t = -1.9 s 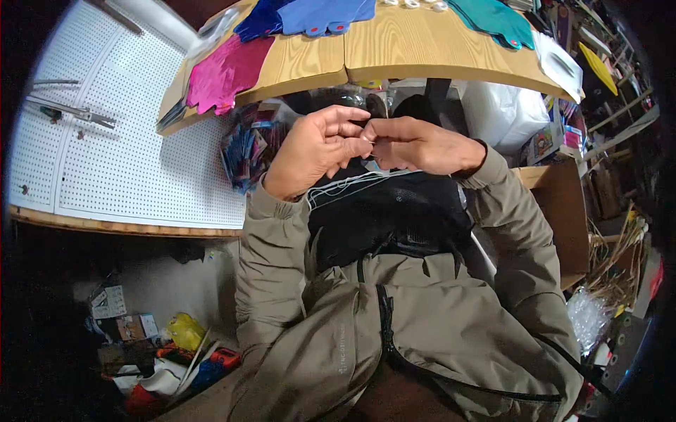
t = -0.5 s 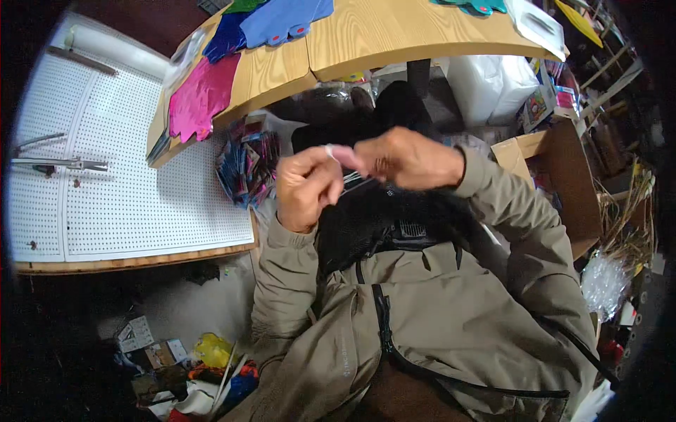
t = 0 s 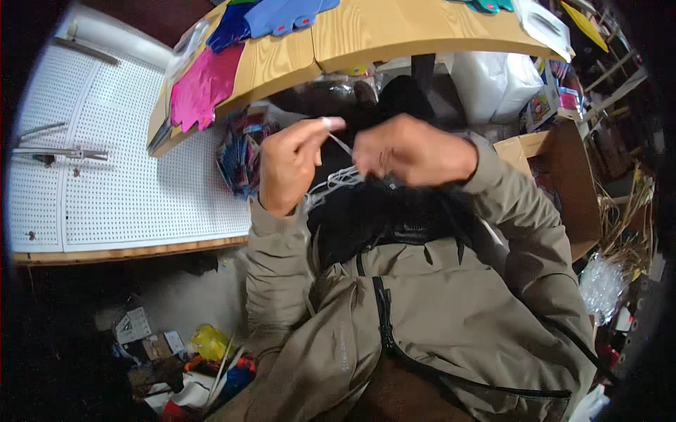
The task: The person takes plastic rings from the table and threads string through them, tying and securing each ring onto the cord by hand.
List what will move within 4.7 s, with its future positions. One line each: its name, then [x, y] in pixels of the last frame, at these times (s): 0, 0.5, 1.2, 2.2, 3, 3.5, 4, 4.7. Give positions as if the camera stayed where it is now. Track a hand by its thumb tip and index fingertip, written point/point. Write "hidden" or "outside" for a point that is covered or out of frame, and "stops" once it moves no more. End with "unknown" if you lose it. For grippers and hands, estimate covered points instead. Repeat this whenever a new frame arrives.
white string coil: [327, 124] [339, 174] [271, 147] [363, 277] [336, 262] [278, 301] [192, 179] [264, 152]
bundle of white strings: [338, 181] [338, 181] [338, 181] [338, 220] [290, 213] [400, 160] stops
left hand: [321, 129]/[335, 121] [326, 171]/[341, 167] [266, 159]/[283, 158] [360, 289]/[361, 283] [353, 314]/[359, 308] [280, 328]/[281, 317] [204, 182]/[211, 166] [262, 157]/[269, 148]
right hand: [369, 161]/[375, 166] [348, 145]/[355, 154] [311, 173]/[322, 181] [315, 214]/[317, 203] [229, 187]/[232, 182] [242, 176]/[247, 165] [239, 191]/[248, 204] [291, 187]/[302, 191]

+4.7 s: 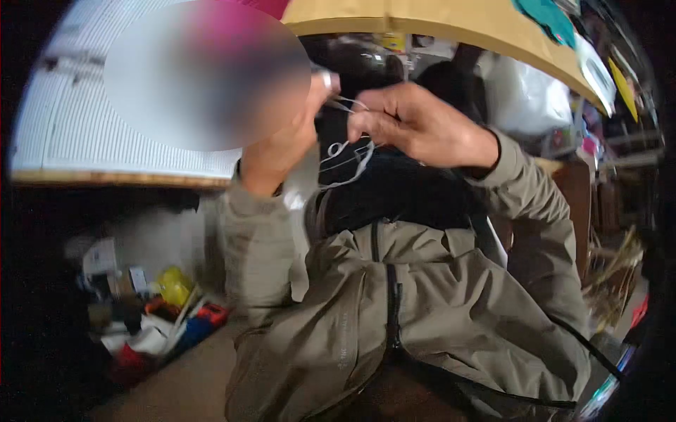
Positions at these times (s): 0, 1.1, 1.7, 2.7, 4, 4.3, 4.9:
white string coil: [327, 80] [387, 115] [411, 118] [408, 84] [418, 133] [403, 72] [401, 95]
left hand: [321, 85]/[328, 80] [359, 101]/[395, 89] [384, 127]/[411, 116] [416, 81]/[443, 92] [407, 132]/[428, 143] [403, 90]/[431, 84] [405, 97]/[424, 103]
right hand: [356, 128]/[359, 137] [443, 76]/[441, 83] [469, 100]/[458, 103] [464, 99]/[455, 92] [452, 136]/[441, 134] [451, 116]/[446, 119] [438, 144]/[434, 149]

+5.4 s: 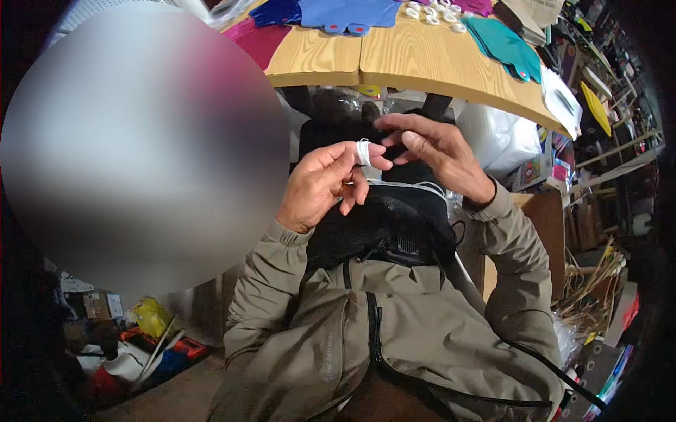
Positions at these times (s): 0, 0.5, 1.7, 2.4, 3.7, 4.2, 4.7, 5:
white string coil: [362, 153] [383, 189] [392, 198] [394, 194] [464, 5] outside outside [476, 9]
left hand: [351, 148]/[378, 154] [374, 181]/[390, 190] [393, 207]/[397, 210] [384, 193]/[379, 181] [406, 30]/[402, 27] [390, 33]/[386, 32] [393, 36]/[390, 35] [395, 37]/[391, 37]
right hand: [409, 128]/[389, 125] [397, 178]/[384, 175] [402, 193]/[398, 194] [407, 188]/[397, 183] [470, 13]/[465, 17] outside outside [483, 16]/[486, 18]

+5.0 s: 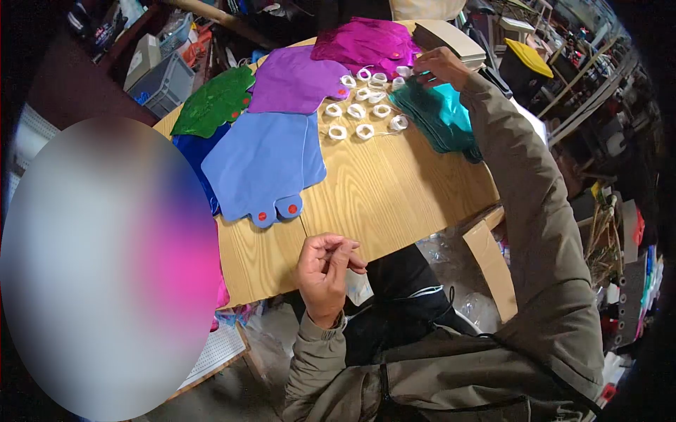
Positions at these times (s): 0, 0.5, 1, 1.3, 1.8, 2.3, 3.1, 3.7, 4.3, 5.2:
bundle of white strings: [426, 291] [426, 291] [426, 291] [426, 291] [426, 291] [426, 291] [345, 324] [367, 314] [349, 327] [372, 323]
left hand: [345, 243]/[339, 239] [246, 352]/[250, 340] [300, 365]/[302, 359] [307, 355]/[309, 348] [335, 368]/[336, 363] [352, 414]/[353, 411] [298, 346]/[296, 347] [343, 332]/[338, 327] [320, 337]/[323, 334] [325, 337]/[324, 337]
right hand: [414, 75]/[418, 73] [589, 194]/[606, 139] [614, 359]/[620, 329] [572, 402]/[583, 376] [517, 401]/[528, 385] [512, 386]/[521, 380] [389, 312]/[386, 303] [395, 311]/[395, 308] [382, 318]/[375, 304] [363, 323]/[355, 317]

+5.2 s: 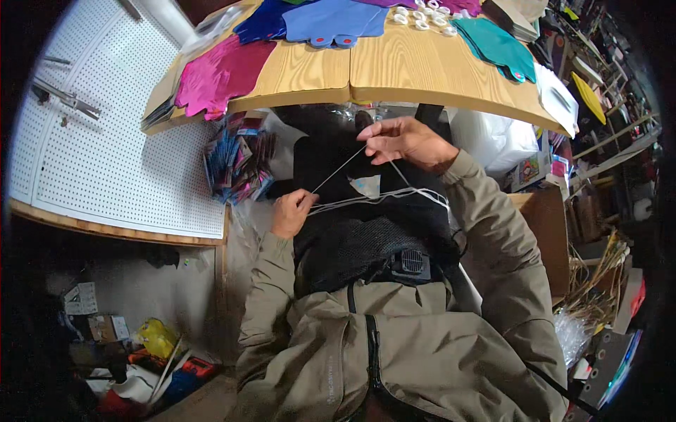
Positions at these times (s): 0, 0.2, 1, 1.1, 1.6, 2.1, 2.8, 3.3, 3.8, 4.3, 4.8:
bundle of white strings: [370, 198] [373, 199] [370, 198] [371, 198] [401, 205] [429, 202] [431, 201] [460, 198] [447, 182] [452, 175] [445, 193]
left hand: [314, 196]/[312, 200] [303, 192]/[303, 190] [273, 221]/[273, 222] [271, 223]/[270, 225] [369, 131]/[376, 115] [396, 127]/[401, 143] [435, 132]/[433, 135] [443, 112]/[447, 126] [473, 92]/[478, 104] [251, 20]/outside [80, 77]/[76, 72]
right hand: [371, 140]/[363, 141] [411, 130]/[400, 127] [498, 86]/[489, 76] [508, 84]/[499, 73] [433, 143]/[416, 128] [473, 154]/[462, 148] [456, 130]/[444, 139] [476, 140]/[468, 126] [444, 200]/[438, 193] [466, 203]/[461, 206] [467, 216]/[463, 218]

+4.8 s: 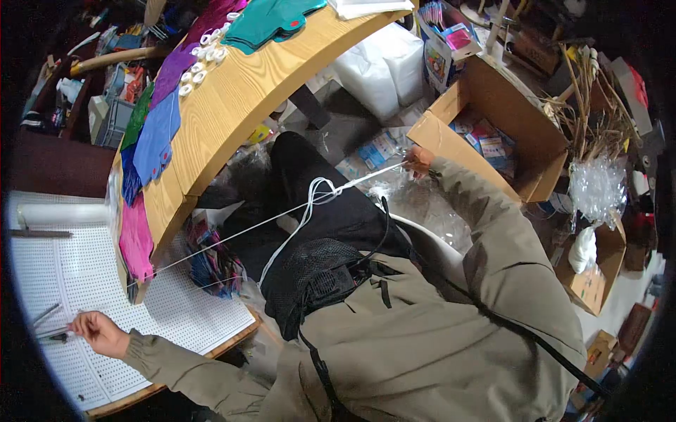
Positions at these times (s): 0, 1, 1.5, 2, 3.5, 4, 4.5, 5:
bundle of white strings: [325, 193] [321, 189] [349, 168] [324, 190] [328, 185] [314, 185] [320, 184] [316, 187]
left hand: [75, 328]/[71, 327] [72, 327]/[67, 321] [356, 205]/[352, 192] [301, 180]/[318, 178] [326, 196]/[327, 196] [301, 187]/[304, 188] [281, 187]/[285, 190] [279, 189]/[284, 193]
right hand: [402, 164]/[401, 167] [365, 191]/[364, 185] [344, 158]/[343, 171] [341, 178]/[338, 165] [333, 173]/[324, 157] [337, 166]/[329, 145] [367, 164]/[361, 163] [340, 168]/[341, 177]

